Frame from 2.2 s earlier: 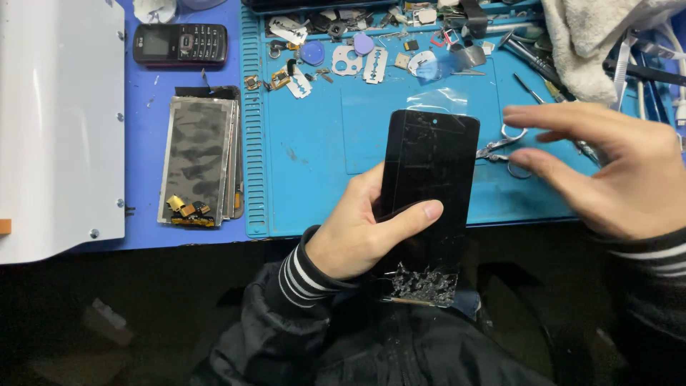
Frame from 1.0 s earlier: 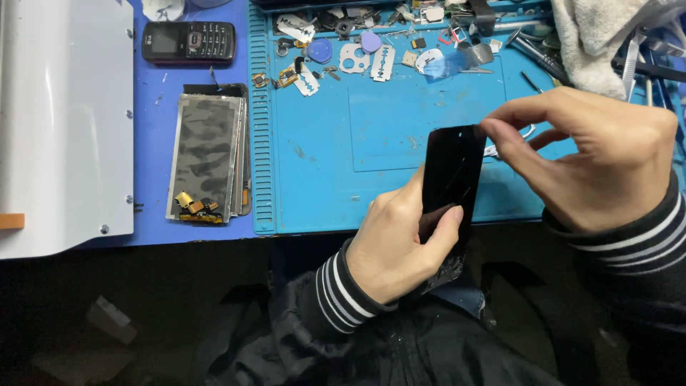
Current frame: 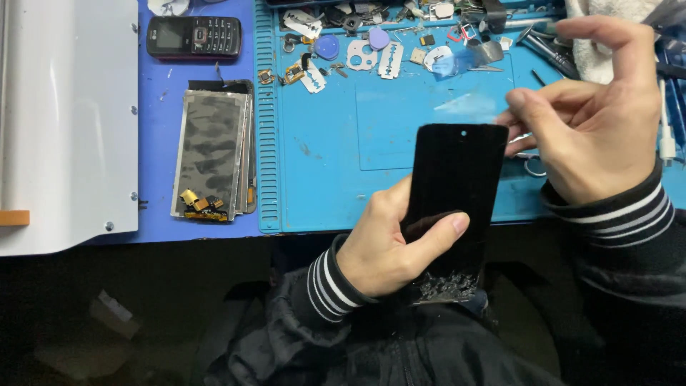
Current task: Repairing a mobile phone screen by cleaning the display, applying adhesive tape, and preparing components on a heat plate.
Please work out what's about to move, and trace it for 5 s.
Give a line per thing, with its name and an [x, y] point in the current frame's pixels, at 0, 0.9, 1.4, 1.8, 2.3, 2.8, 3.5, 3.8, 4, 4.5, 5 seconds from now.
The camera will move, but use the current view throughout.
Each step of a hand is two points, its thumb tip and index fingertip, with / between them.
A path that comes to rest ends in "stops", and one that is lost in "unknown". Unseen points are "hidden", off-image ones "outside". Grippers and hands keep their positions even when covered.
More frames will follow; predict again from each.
cracked black phone screen: [454, 209] [427, 223] [429, 241] [434, 245] [436, 249] [433, 248] [436, 251] stops
small silver scissors: [525, 159] [507, 164] [566, 189] [535, 191] [522, 191] [528, 186] [515, 189] [517, 181] [506, 180] [513, 189] [499, 186]
scrap of clear tape: [469, 108] [435, 122] [453, 146] [470, 155] [477, 161] [473, 161] [475, 167] [475, 164] [474, 163] [475, 166] [470, 169]
left hand: [456, 223]/[461, 197] [437, 193]/[435, 208] [451, 212]/[469, 171] [459, 224]/[473, 194] [463, 231]/[482, 192] [460, 227]/[479, 199] [461, 233]/[478, 206] [461, 232]/[479, 204] [461, 233]/[477, 206] [461, 233]/[477, 207] [459, 234]/[469, 212]
right hand: [516, 94]/[571, 29] [540, 169]/[525, 139] [582, 237]/[564, 201] [554, 235]/[544, 201] [544, 235]/[530, 199] [550, 222]/[524, 195] [538, 229]/[517, 196] [539, 213]/[519, 188] [530, 218]/[511, 188] [540, 228]/[514, 199] [524, 217]/[498, 192]

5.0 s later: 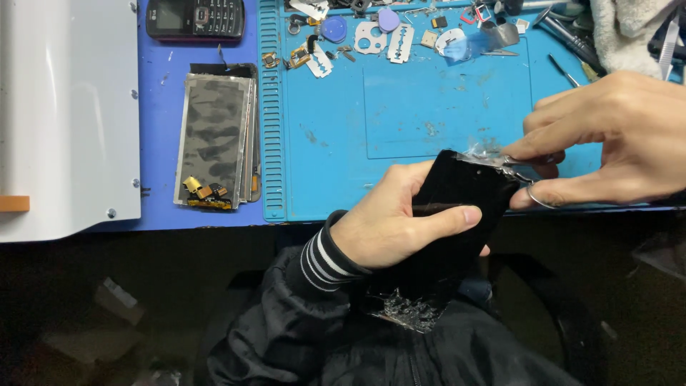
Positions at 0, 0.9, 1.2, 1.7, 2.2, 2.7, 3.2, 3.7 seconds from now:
cracked black phone screen: [442, 240] [440, 241] [440, 238] [428, 191] [406, 165] [397, 161] stops
small silver scissors: [512, 169] [500, 167] [508, 159] [562, 129] [549, 149] [489, 201] [535, 126] [524, 114]
scrap of clear tape: [482, 151] [463, 144] [466, 137] [526, 93] [515, 121] [470, 205] [330, 223] [433, 235]
left hand: [470, 220]/[480, 197] [469, 222]/[479, 200] [470, 219]/[478, 197] [426, 149]/[412, 92] [416, 176]/[333, 84] [460, 215]/[465, 207] [350, 228]/[347, 183] [419, 252]/[427, 243]
right hand: [534, 202]/[509, 177] [522, 199]/[499, 169] [531, 191]/[511, 166] [562, 166]/[538, 132] [551, 182]/[542, 145] [523, 212]/[496, 174] [564, 143]/[536, 73] [450, 259]/[445, 230]

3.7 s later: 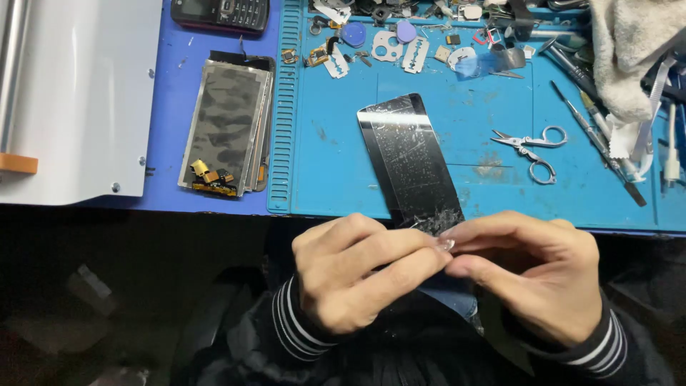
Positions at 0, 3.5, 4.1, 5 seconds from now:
cracked black phone screen: [411, 169] [408, 160] [462, 210] [457, 190]
left hand: [434, 257]/[443, 249] [420, 220]/[439, 199] [465, 264]/[482, 247] [439, 223]/[399, 123]

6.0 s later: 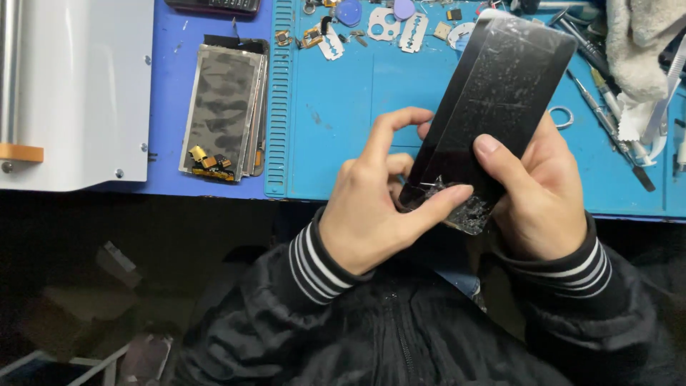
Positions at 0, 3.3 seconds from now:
cracked black phone screen: [488, 123] [398, 87]
left hand: [455, 197]/[425, 114] [403, 170]/[371, 89]
right hand: [482, 148]/[483, 92] [638, 174]/[636, 102]

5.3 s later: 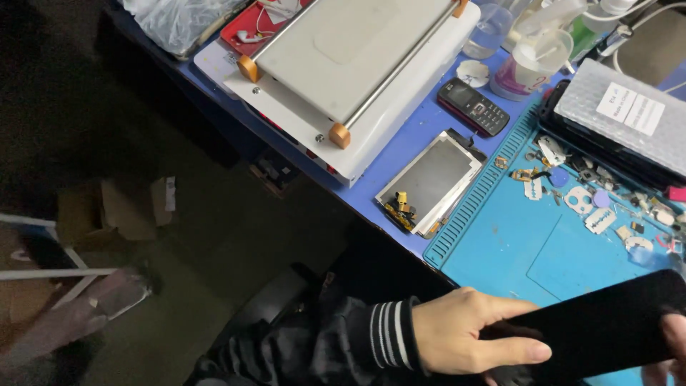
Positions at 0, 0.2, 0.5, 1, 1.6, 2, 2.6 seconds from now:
cracked black phone screen: [584, 335] [631, 321] [650, 341] outside [626, 301] stops
off-white cleaning cloth: outside outside outside outside [600, 337] [491, 266] [296, 60]
left hand: [535, 353]/[551, 334] [572, 374]/[590, 305] [600, 351]/[633, 288] [618, 353]/[669, 304] [549, 343]/[590, 296] [434, 314]/[459, 235] [351, 160]/[329, 106]

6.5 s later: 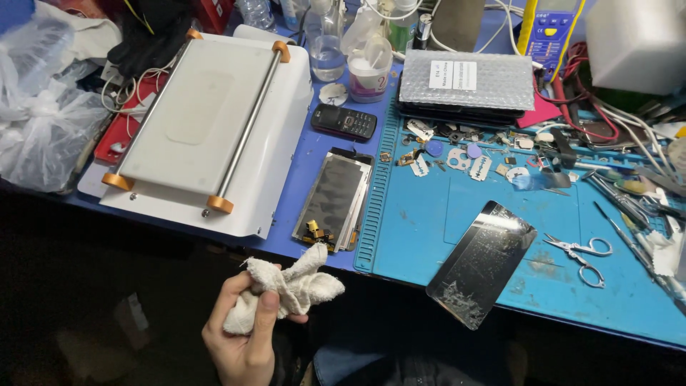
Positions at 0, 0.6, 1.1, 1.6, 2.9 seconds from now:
off-white cleaning cloth: [284, 289] [284, 293] [313, 289] [268, 176] [302, 38]
left hand: [272, 295]/[269, 276] [274, 299]/[270, 279] [321, 313]/[307, 273] [274, 247]/[215, 220] [275, 230]/[213, 187]

